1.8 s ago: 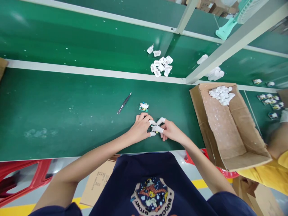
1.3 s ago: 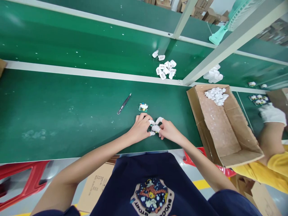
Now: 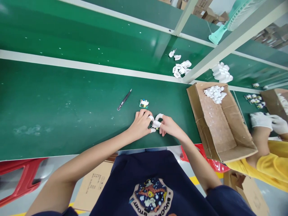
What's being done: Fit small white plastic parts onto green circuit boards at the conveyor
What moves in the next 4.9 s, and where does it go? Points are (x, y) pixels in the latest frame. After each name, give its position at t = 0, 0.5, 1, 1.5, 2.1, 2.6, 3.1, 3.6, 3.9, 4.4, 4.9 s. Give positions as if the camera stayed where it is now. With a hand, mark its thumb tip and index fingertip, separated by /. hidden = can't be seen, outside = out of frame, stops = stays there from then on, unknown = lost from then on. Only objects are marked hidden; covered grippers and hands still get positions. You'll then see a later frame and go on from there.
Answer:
small white plastic part: (156, 124) (155, 124) (155, 124) (156, 125) (155, 125) (156, 121) (156, 121) (157, 120) stops
left hand: (153, 128)/(152, 122) (154, 128)/(153, 122) (154, 129)/(152, 122) (154, 129)/(153, 123) (155, 129)/(153, 122) (156, 124)/(153, 121) (153, 123)/(157, 119) (152, 122)/(157, 119) (152, 122)/(156, 118) (154, 122)/(156, 116) (150, 119)/(155, 115)
right hand: (155, 124)/(156, 123) (157, 124)/(156, 122) (156, 128)/(154, 121) (161, 131)/(157, 125) (165, 136)/(164, 138) (158, 126)/(158, 118) (156, 125)/(157, 119) (156, 125)/(157, 119) (158, 125)/(160, 120) (159, 124)/(159, 123) (159, 124)/(158, 120)

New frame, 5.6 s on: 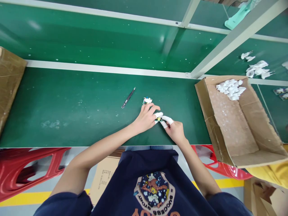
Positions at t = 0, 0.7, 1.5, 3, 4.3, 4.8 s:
green circuit board: (159, 119) (155, 122) (154, 123) (158, 110) (215, 69) (215, 69)
green circuit board: (147, 101) (147, 101) (147, 101) (147, 101) (152, 117) (154, 121)
small white plastic part: (159, 116) (155, 121) (155, 122) (159, 107) (216, 67) (216, 67)
left hand: (156, 118)/(162, 114) (156, 124)/(153, 119) (156, 124)/(155, 119) (142, 105)/(143, 91) (149, 125)/(153, 113) (151, 127)/(151, 121)
right hand: (163, 121)/(161, 118) (155, 132)/(158, 119) (154, 132)/(157, 119) (157, 111)/(153, 99) unknown

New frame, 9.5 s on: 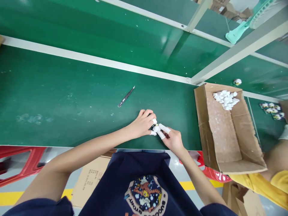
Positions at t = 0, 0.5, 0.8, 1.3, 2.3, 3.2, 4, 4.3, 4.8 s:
left hand: (155, 132)/(153, 124) (153, 128)/(153, 123) (155, 130)/(154, 124) (156, 134)/(152, 124) (153, 132)/(158, 126) (158, 131)/(157, 124) (156, 129)/(155, 126) (157, 129)/(157, 124) (157, 130)/(160, 123)
right hand: (160, 131)/(158, 127) (156, 130)/(156, 123) (158, 129)/(157, 124) (164, 132)/(162, 122) (155, 141)/(155, 127) (160, 132)/(160, 126) (164, 128)/(163, 123) (168, 127)/(164, 122) (167, 128)/(161, 123)

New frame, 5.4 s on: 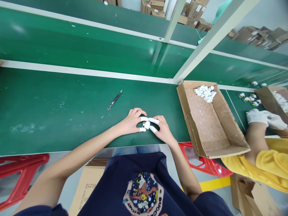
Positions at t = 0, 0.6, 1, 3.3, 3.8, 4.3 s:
green circuit board: (146, 125) (145, 125) (146, 124) (143, 119) (141, 120) (142, 123)
small white plastic part: (147, 124) (147, 125) (148, 124) (144, 119) (142, 120) (142, 122)
left hand: (146, 129)/(148, 121) (147, 131)/(146, 123) (148, 131)/(147, 124) (140, 119)/(140, 112) (138, 121)/(139, 114) unknown
right hand: (151, 126)/(148, 121) (147, 130)/(147, 122) (149, 128)/(147, 123) (147, 121)/(148, 118) (145, 124)/(147, 119) (142, 130)/(142, 121)

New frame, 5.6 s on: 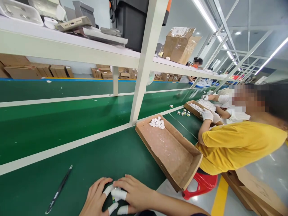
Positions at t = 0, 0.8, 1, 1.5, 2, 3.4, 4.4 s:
green circuit board: (116, 196) (120, 187) (116, 193) (94, 210) (98, 194) (103, 190) (98, 190)
small white plastic part: (117, 194) (122, 185) (118, 191) (97, 207) (101, 190) (106, 187) (100, 187)
left hand: (114, 200)/(113, 188) (111, 194)/(112, 185) (109, 194)/(112, 178) (91, 215)/(106, 201) (101, 204)/(104, 180) unknown
right hand: (118, 215)/(113, 192) (120, 196)/(118, 181) (115, 205)/(115, 184) outside/(93, 199) (103, 197)/(103, 186) (106, 199)/(104, 181) (104, 201)/(106, 180)

